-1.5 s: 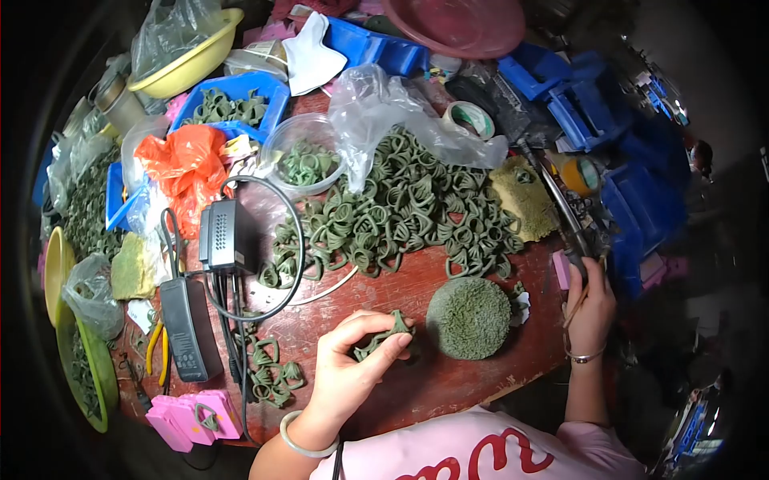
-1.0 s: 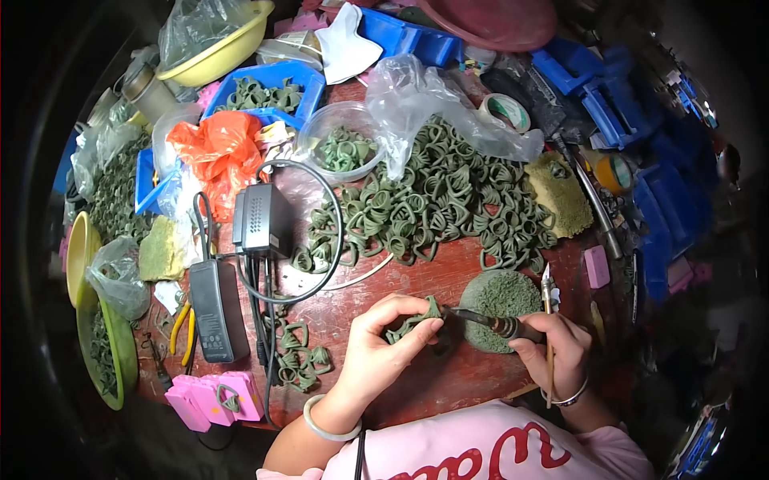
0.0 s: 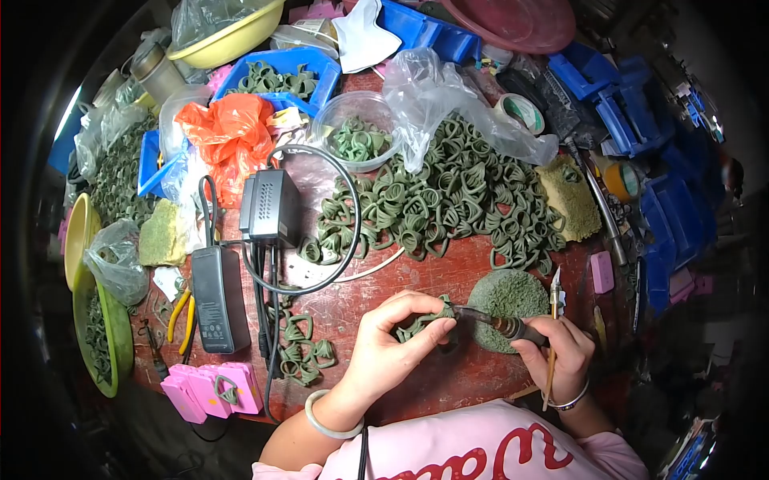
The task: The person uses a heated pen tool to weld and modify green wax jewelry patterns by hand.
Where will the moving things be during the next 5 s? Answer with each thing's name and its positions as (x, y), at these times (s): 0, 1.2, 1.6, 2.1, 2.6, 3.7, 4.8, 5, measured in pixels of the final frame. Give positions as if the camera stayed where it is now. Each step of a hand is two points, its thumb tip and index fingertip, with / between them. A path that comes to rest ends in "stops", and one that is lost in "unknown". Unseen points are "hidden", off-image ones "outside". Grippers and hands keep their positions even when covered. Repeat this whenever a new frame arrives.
heated wax pen: (511, 328) (551, 315) (544, 332) (518, 335) (517, 335) (545, 325) (536, 332) (536, 332)
wooden-handled craft knife: (553, 334) (584, 333) (577, 337) (558, 338) (558, 338) (607, 334) (600, 341) (598, 341)
right hand: (512, 341)/(530, 322) (554, 328)/(574, 320) (539, 344)/(559, 329) (515, 351)/(537, 328) (515, 350)/(535, 326) (554, 343)/(582, 314) (544, 347)/(574, 321) (543, 348)/(573, 322)

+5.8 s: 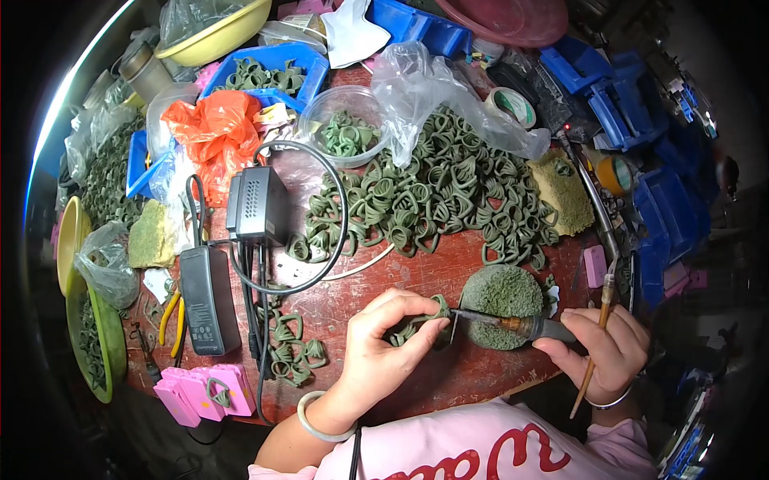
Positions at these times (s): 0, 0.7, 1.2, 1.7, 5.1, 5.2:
heated wax pen: (532, 328) (512, 327) (511, 329) (511, 328) (529, 327) (527, 327)
wooden-handled craft knife: (597, 336) (554, 332) (553, 332) (553, 331) (590, 337) (589, 337)
right hand: (539, 343)/(570, 317) (513, 342)/(532, 324) (511, 342)/(531, 326) (513, 342)/(532, 325) (537, 344)/(564, 317) (535, 345)/(563, 319)

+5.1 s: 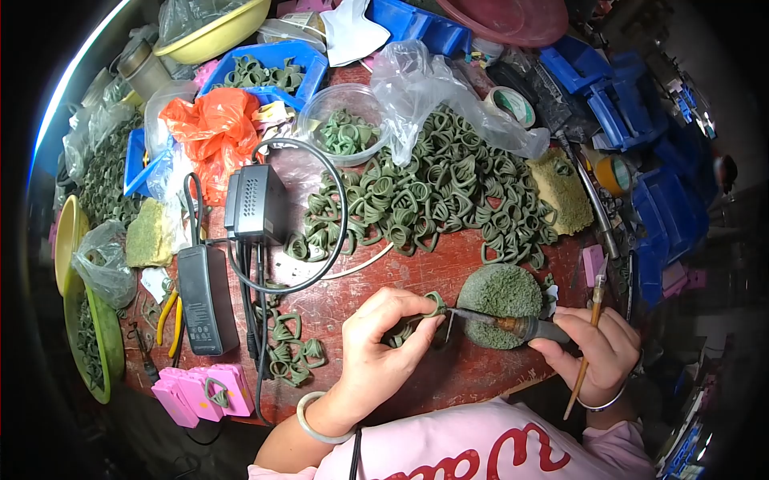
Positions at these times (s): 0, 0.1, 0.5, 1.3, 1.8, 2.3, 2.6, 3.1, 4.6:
heated wax pen: (529, 326) (528, 327) (530, 325) (532, 315) (526, 318) (616, 331) (576, 330) (555, 333) (573, 304)
wooden-handled craft knife: (590, 336) (589, 336) (593, 336) (580, 326) (571, 333) (577, 326) (544, 327) (547, 324) (616, 335)
bunch of green wax rings: hidden (399, 332) (400, 331) (386, 319) (396, 332) (408, 347) (405, 346) (407, 348) (411, 349)
green wax ring: hidden (434, 304) (435, 304) (414, 293) (403, 293) stops
green wax ring: (440, 336) (440, 336) (440, 336) (440, 336) (447, 332) (464, 330) (461, 325) stops
right hand: (537, 343)/(564, 316) (536, 344)/(563, 318) (537, 343)/(566, 318) (533, 333)/(557, 315) (524, 336)/(547, 317) (562, 339)/(539, 329) (520, 341)/(518, 324) (508, 335)/(506, 319) (585, 321)/(609, 308)

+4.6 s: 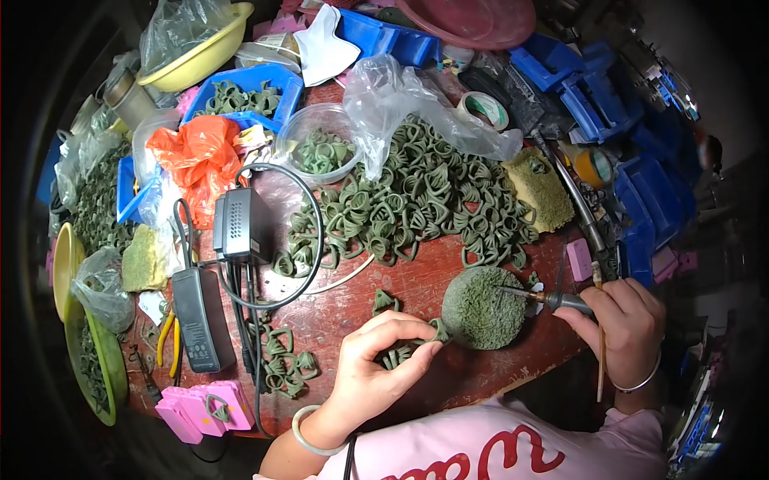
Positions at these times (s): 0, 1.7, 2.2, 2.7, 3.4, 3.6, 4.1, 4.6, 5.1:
heated wax pen: (554, 300) hidden (555, 314) (488, 311) (507, 335) (506, 335) (506, 335) (507, 335) (523, 313)
wooden-handled craft knife: (601, 326) hidden (613, 332) (534, 330) (549, 338) (549, 338) (549, 338) (549, 338) (556, 332)

